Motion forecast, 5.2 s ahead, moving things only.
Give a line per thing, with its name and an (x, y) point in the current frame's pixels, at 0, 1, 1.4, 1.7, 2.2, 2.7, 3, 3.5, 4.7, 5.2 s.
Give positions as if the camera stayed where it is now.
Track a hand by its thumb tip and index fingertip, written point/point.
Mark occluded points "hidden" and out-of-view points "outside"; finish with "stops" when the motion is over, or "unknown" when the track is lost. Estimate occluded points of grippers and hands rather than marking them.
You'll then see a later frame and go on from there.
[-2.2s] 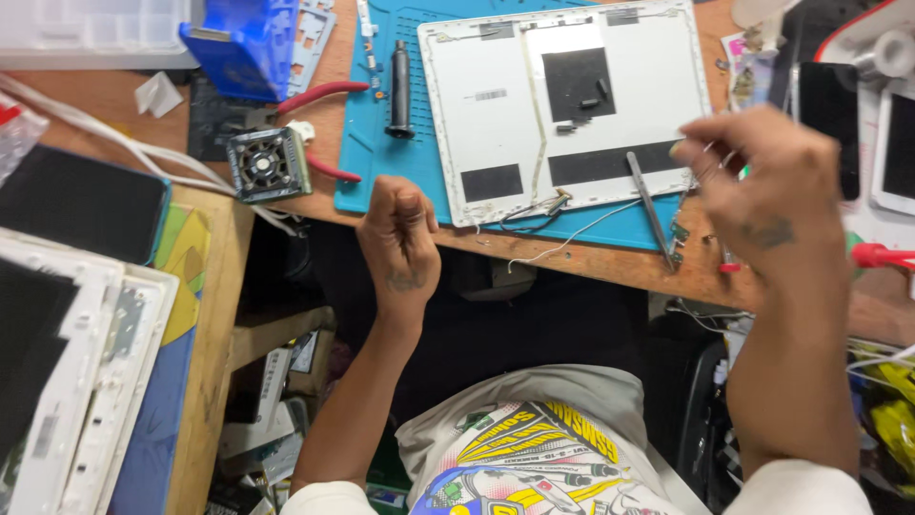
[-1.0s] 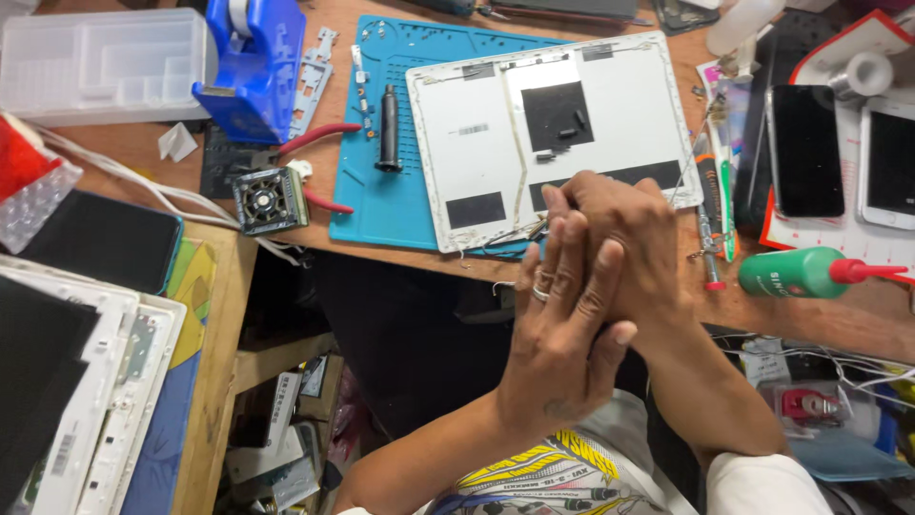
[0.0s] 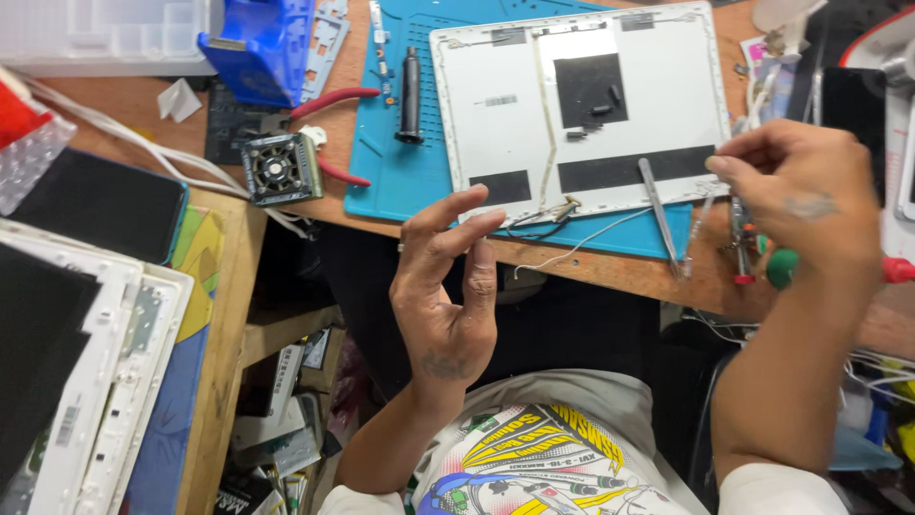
metal laptop hinge with long thin rail: (692, 246) (487, 205) (487, 214) (488, 218) (483, 215) (489, 221) (490, 221) (486, 219) (494, 221) (495, 221)
left hand: (488, 241)/(500, 218) (478, 213)/(468, 210) (490, 231)/(477, 229) (474, 236)/(466, 223) (463, 228)/(460, 209) (504, 247)/(476, 221) (497, 247)/(478, 225) (493, 248)/(473, 210) (493, 251)/(483, 219) (496, 255)/(482, 220)
right hand: (717, 155)/(728, 146) (475, 157)/(470, 129) (511, 228)/(502, 205) (516, 214)/(501, 202) (507, 216)/(500, 204) (501, 223)/(497, 207) (516, 221)/(504, 209) (508, 222)/(505, 207) (506, 209)/(509, 201) (508, 207)/(509, 200)

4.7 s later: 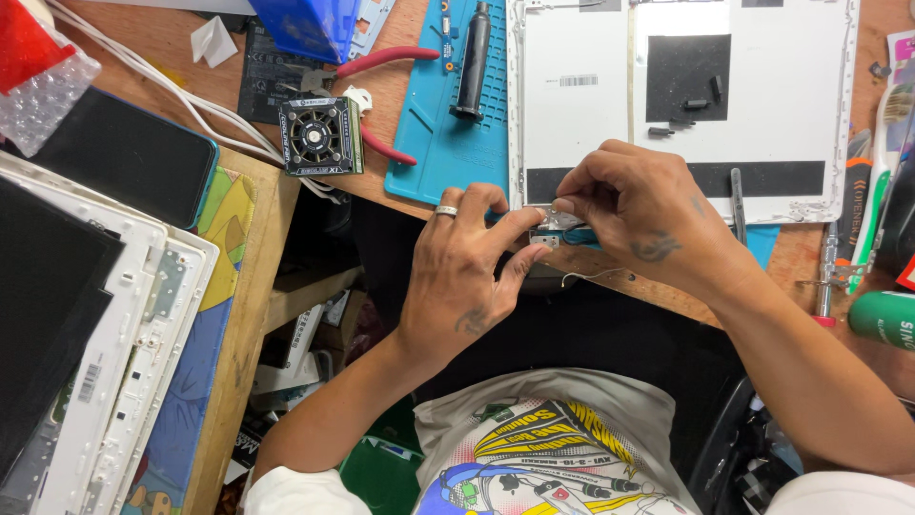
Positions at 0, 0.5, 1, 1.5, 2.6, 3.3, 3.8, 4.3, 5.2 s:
left hand: (543, 253)/(538, 215) (545, 256)/(536, 216) (544, 264)/(536, 217) (541, 256)/(537, 219) (545, 263)/(538, 216) (546, 260)/(534, 219) (544, 256)/(534, 218) (519, 190)/(504, 172) (539, 209)/(510, 183)

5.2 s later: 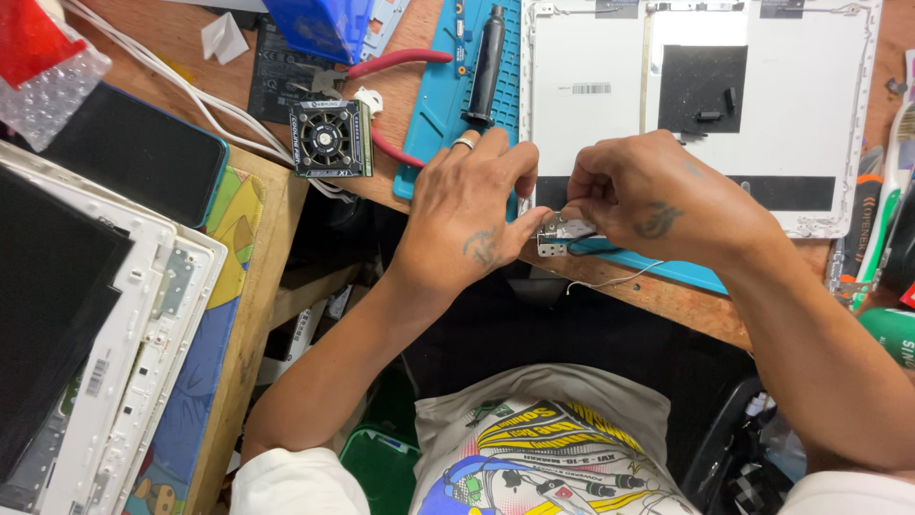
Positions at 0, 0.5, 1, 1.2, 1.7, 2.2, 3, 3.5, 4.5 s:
left hand: (548, 216)/(519, 190) (545, 211)/(512, 189) (546, 211)/(514, 191) (546, 214)/(518, 193) (522, 241)/(538, 213) (520, 250)/(543, 210) (517, 249)/(544, 210) (513, 246)/(544, 210) (512, 240)/(538, 217)
right hand: (578, 212)/(582, 201) (579, 209)/(580, 197) (578, 207)/(580, 198) (576, 210)/(582, 200) (573, 211)/(582, 199) (574, 208)/(584, 200) (568, 212)/(585, 202) (564, 214)/(582, 201) (558, 218)/(577, 200)

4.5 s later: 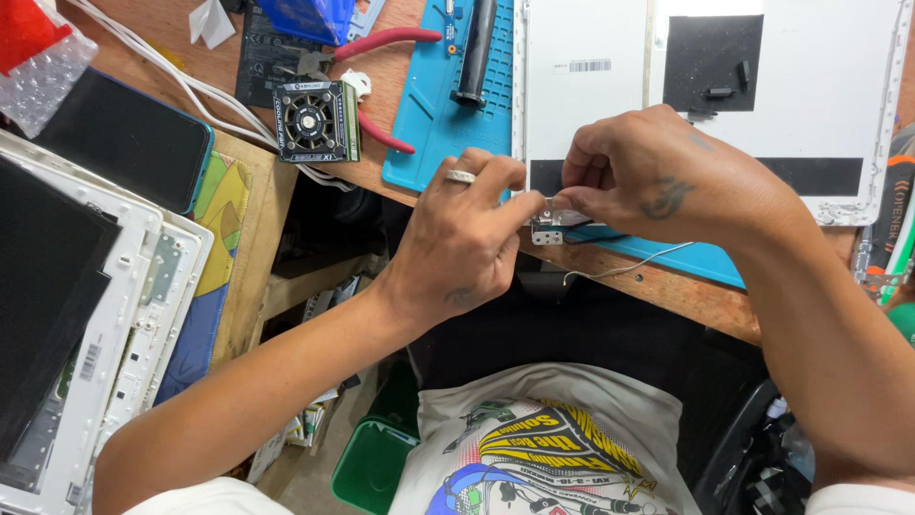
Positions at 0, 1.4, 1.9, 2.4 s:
left hand: (509, 228)/(535, 203) (546, 262)/(544, 194) (538, 254)/(541, 199) (529, 263)/(535, 200)

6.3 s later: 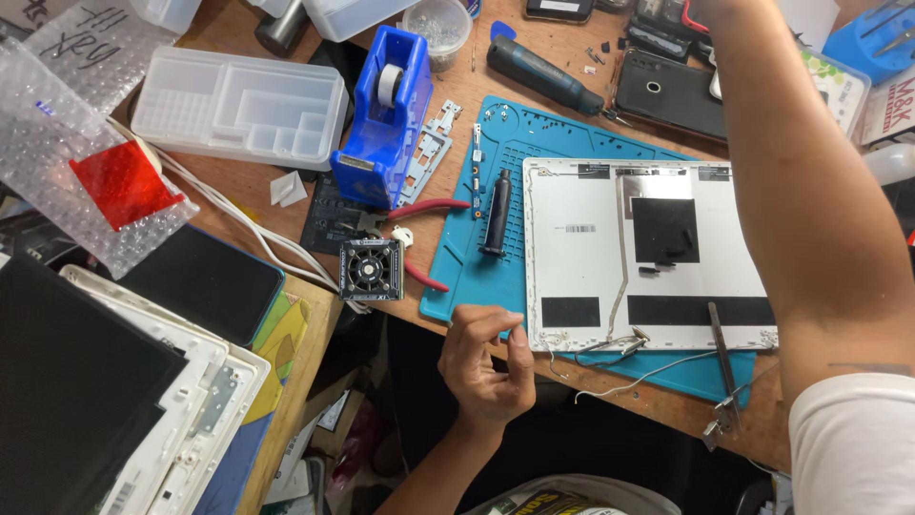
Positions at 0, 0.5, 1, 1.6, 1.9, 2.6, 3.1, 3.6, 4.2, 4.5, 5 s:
dark gray cordless rotary tool: (543, 76) (543, 76) (543, 76) (549, 56) (637, 114) (748, 258) (752, 340) (696, 362) (682, 362) (682, 364) (682, 371)
left hand: (516, 328)/(515, 315) (523, 329)/(518, 317) (523, 327)/(517, 315) (520, 321)/(516, 308) (517, 312)/(513, 301) (517, 307)/(518, 296) (535, 338)/(542, 325) (537, 354)/(544, 335) (544, 358)/(549, 338) stops

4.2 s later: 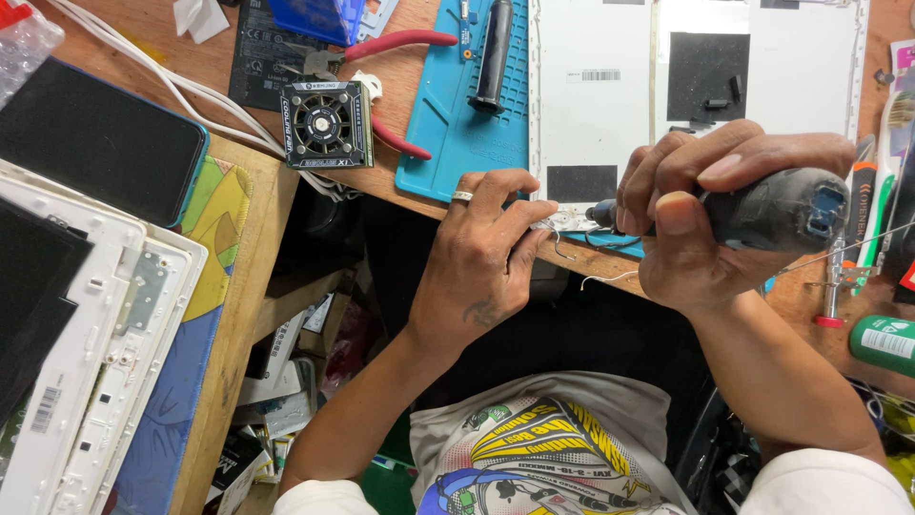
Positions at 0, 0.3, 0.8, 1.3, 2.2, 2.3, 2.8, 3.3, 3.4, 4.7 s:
dark gray cordless rotary tool: (729, 213) (729, 216) (729, 223) (729, 225) (714, 221) stops
right hand: (674, 210)/(731, 170) (670, 214)/(729, 174) (665, 216)/(724, 175) (669, 216)/(725, 176) (655, 214)/(709, 174) (654, 213)/(709, 173) (655, 212)/(708, 169) (652, 213)/(710, 173) stops

